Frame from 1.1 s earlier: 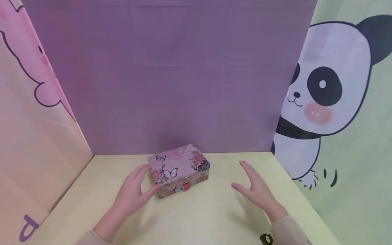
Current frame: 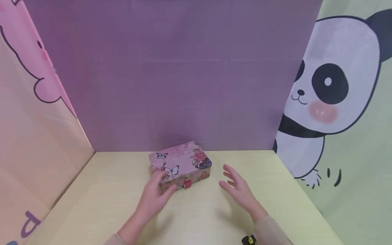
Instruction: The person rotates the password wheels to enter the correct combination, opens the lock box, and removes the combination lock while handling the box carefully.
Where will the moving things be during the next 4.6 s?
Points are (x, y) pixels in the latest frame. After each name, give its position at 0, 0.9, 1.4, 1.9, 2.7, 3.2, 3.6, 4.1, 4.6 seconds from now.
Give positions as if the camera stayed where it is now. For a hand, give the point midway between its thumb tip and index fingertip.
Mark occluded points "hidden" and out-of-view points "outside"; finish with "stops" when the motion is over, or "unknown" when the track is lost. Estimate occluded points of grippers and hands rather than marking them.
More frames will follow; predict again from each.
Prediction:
left hand: (174, 179) (178, 181) (182, 183) (183, 184) (186, 188) stops
right hand: (223, 173) (213, 174) (206, 177) (201, 180) (194, 184) (194, 185) stops

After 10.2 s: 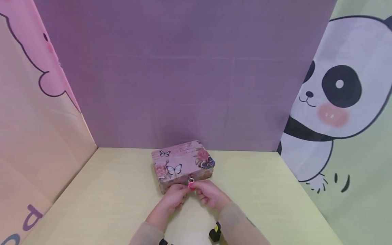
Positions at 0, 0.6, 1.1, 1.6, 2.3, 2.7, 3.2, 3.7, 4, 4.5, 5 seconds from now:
right hand: (190, 187) (191, 187) (191, 187) (190, 187) (195, 182) (198, 181) (196, 184) (191, 187) stops

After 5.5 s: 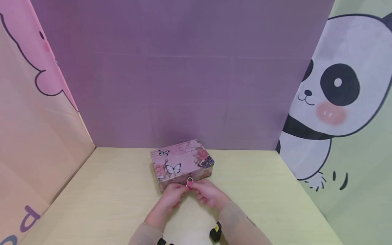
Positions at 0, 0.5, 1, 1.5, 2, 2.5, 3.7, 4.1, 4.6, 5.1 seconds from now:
right hand: (189, 187) (195, 182) (200, 180) (195, 181) (191, 185) (191, 188) (191, 185) (198, 183) (201, 183) (196, 185)

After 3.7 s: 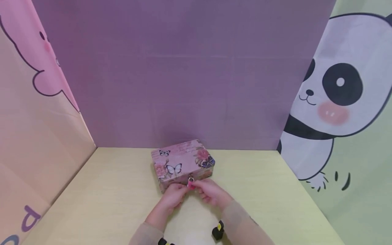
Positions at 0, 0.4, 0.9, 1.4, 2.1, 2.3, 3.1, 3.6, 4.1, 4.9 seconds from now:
right hand: (192, 186) (199, 184) (202, 184) (197, 185) (191, 187) (191, 187) (190, 187) (191, 186) (199, 182) (194, 185)

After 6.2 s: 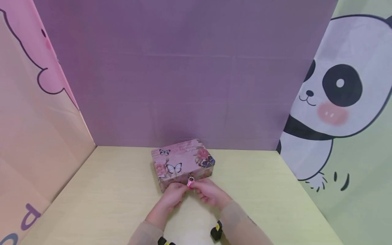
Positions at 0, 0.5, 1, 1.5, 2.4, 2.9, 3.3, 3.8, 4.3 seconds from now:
right hand: (191, 187) (191, 187) (190, 186) (190, 186) (202, 178) (201, 180) (195, 183) (191, 185) (191, 187)

